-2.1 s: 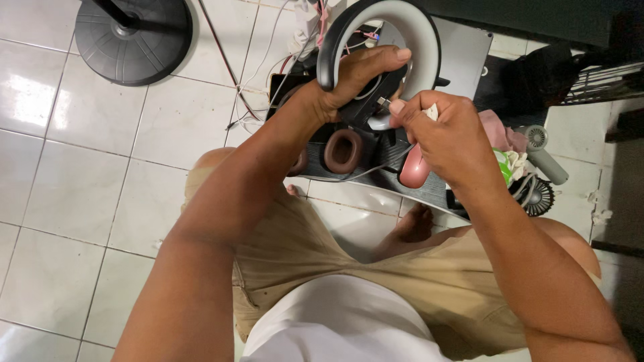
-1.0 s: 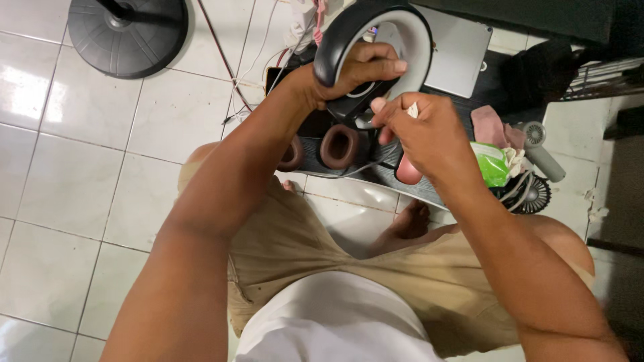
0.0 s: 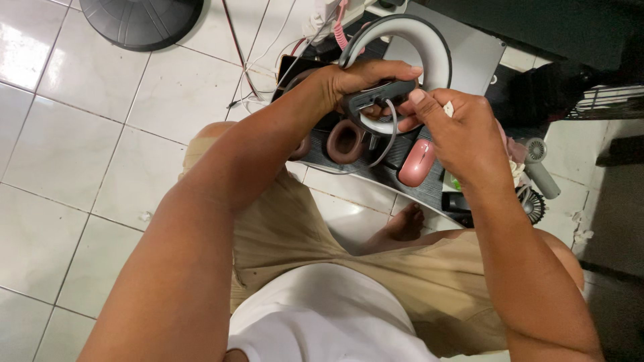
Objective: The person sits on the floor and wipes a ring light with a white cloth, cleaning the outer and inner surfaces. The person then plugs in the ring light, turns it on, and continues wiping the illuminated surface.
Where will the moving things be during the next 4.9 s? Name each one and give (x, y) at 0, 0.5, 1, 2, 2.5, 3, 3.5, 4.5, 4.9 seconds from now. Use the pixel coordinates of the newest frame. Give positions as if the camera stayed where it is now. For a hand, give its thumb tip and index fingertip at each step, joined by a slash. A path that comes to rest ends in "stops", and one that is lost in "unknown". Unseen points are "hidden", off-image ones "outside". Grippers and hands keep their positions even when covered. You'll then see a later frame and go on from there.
black G-shaped ring light with clock: (392, 80) (395, 81) (395, 79) (371, 31) (391, 26) (407, 41) (420, 57) (403, 58) (404, 57)
crumpled white cloth: (448, 110) (445, 111) (444, 112) (356, 161) (418, 145) hidden hidden (470, 86) (472, 85)
grey USB cable: (364, 169) (364, 169) (364, 169) (345, 156) (391, 151) (379, 153) (382, 166) stops
left hand: (415, 67)/(400, 102) (419, 73)/(398, 105) (420, 69)/(405, 101) (392, 8)/(390, 24) (387, 10)/(385, 11) (398, 36)/(408, 32) (417, 61)/(412, 45) (411, 44)/(398, 51) (388, 9)/(405, 29)
right hand: (415, 93)/(403, 110) (410, 97)/(401, 111) (411, 98)/(406, 113) (334, 163)/(326, 173) (395, 125)/(393, 147) (453, 68)/(443, 62) (460, 57)/(438, 68) (446, 76)/(439, 70) (447, 76)/(436, 72)

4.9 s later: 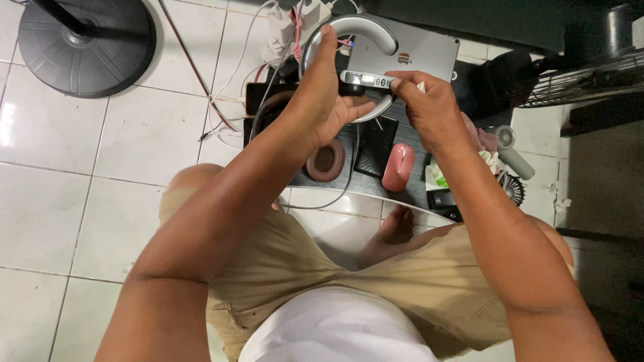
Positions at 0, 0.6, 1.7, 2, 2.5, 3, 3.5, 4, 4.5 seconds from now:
crumpled white cloth: (422, 87) (422, 88) (430, 86) (420, 98) (412, 98) (417, 89) stops
left hand: (325, 30)/(349, 43) (327, 31)/(353, 45) (353, 71)/(345, 68) (354, 76)/(342, 67) (356, 78)/(341, 69) (335, 46)/(352, 61) (329, 40)/(345, 53) (327, 41)/(338, 53) (328, 40)/(347, 50)
right hand: (396, 83)/(386, 79) (397, 83)/(387, 79) (407, 77)/(396, 74) (418, 71)/(398, 73) (407, 81)/(395, 76) (388, 86)/(388, 75) stops

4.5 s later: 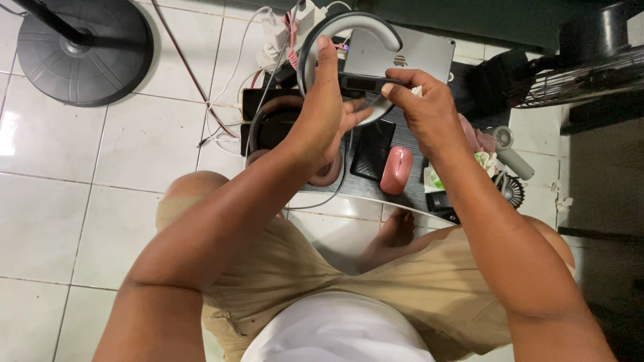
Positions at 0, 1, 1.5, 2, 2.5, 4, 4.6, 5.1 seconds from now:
black G-shaped ring light with clock: (350, 69) (350, 60) (366, 59) (370, 49) (374, 49) (386, 62) (391, 68) (387, 65)
crumpled white cloth: (417, 92) (420, 90) (442, 84) (456, 81) (502, 57) (390, 67) (384, 73) (403, 70)
left hand: (321, 43)/(342, 52) (355, 72)/(333, 54) (358, 68)/(334, 25) (350, 42)/(346, 37) (345, 65)/(338, 40) (367, 73)/(352, 49) (369, 72)/(358, 53) (368, 75)/(352, 51)
right hand: (387, 90)/(386, 77) (392, 87)/(396, 60) (414, 73)/(414, 57) (427, 68)/(419, 56) (511, 49)/(505, 22) (425, 97)/(406, 63) (416, 105)/(402, 66) (424, 100)/(407, 65)

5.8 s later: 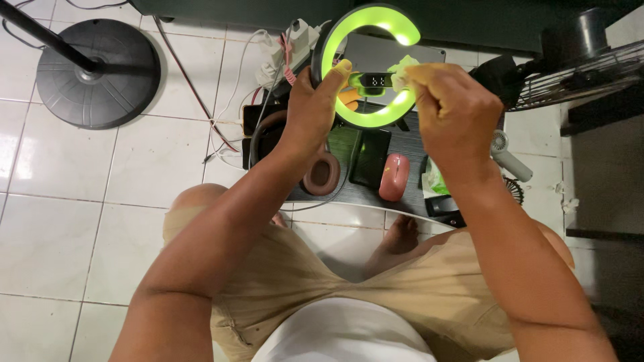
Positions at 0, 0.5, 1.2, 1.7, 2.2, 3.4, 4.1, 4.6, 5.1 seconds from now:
black G-shaped ring light with clock: (366, 68) (371, 71) (371, 71) (372, 73) (364, 65) (362, 65) (356, 63) (377, 89) (385, 94)
crumpled white cloth: (402, 73) (377, 85) (393, 80) (378, 86) (412, 71) (354, 103) (363, 116) (414, 65) (419, 57)
left hand: (343, 66)/(345, 63) (354, 71)/(348, 63) (354, 75)/(347, 67) (356, 74)/(347, 69) (346, 67)/(340, 62) (350, 66)/(334, 53) (343, 64)/(331, 59) (363, 85)/(359, 82) (372, 113)/(359, 87)
right hand: (414, 81)/(413, 78) (387, 93)/(389, 90) (399, 93)/(401, 90) (389, 96)/(392, 95) (417, 85)/(415, 83) (370, 132)/(358, 96) (374, 131)/(358, 104) (425, 75)/(425, 61) (432, 69)/(419, 58)

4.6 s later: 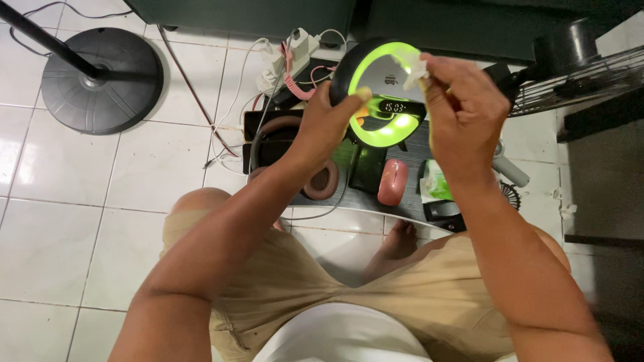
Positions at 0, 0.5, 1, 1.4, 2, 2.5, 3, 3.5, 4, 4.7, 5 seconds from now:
black G-shaped ring light with clock: (377, 94) (385, 99) (386, 98) (407, 110) (385, 95) (380, 93) (379, 90) (379, 95) (370, 82) (365, 74) (353, 69)
crumpled white cloth: (414, 70) (419, 63) (428, 66) (432, 65) (417, 81) (421, 76) (423, 70) (442, 58) (402, 98) (392, 100) (349, 128)
left hand: (364, 90)/(360, 87) (373, 117)/(360, 91) (377, 123)/(358, 94) (390, 146)/(377, 102) (379, 132)/(359, 94) (376, 130)/(356, 96) (368, 116)/(351, 83) (359, 99)/(356, 84) (348, 89)/(346, 77) (348, 79)/(346, 70) (337, 65)/(334, 64)
right hand: (425, 80)/(424, 66) (431, 74)/(418, 64) (432, 66)/(423, 59) (442, 60)/(429, 59) (437, 71)/(430, 56) (434, 76)/(426, 65) (438, 71)/(433, 54) (447, 62)/(448, 49) (406, 92)/(401, 82) (397, 96)/(393, 88) (366, 121)/(356, 106)

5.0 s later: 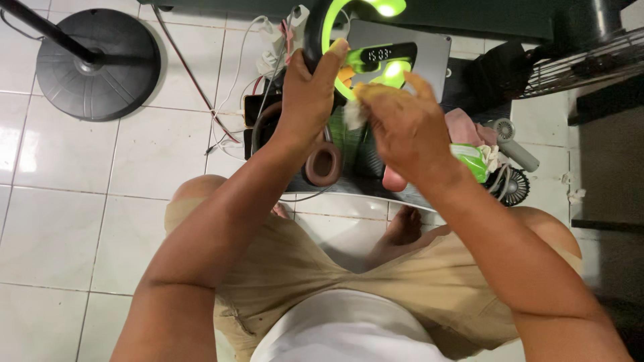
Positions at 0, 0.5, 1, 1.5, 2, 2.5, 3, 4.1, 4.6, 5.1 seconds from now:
black G-shaped ring light with clock: (358, 48) (369, 49) (365, 47) (371, 53) (371, 53) (375, 54) (374, 53) (374, 52) (374, 57) (384, 53)
crumpled white cloth: (354, 112) (368, 107) (391, 108) (364, 121) (359, 124) (475, 42) (423, 67) (362, 101) (378, 101) (379, 103)
left hand: (341, 44)/(339, 44) (351, 49)/(346, 48) (347, 49)/(343, 47) (351, 48)/(348, 52) (348, 53)/(349, 52) (341, 60)/(347, 48) (339, 62)/(347, 46) (360, 69)/(354, 52) (363, 68)/(358, 57) (372, 83)/(356, 61)
right hand: (372, 105)/(361, 89) (376, 110)/(364, 88) (405, 104)/(383, 88) (386, 115)/(365, 95) (380, 115)/(365, 94) (489, 35)/(497, 25) (438, 65)/(443, 60) (364, 128)/(368, 102) (370, 129)/(378, 112) (370, 127)/(378, 103)

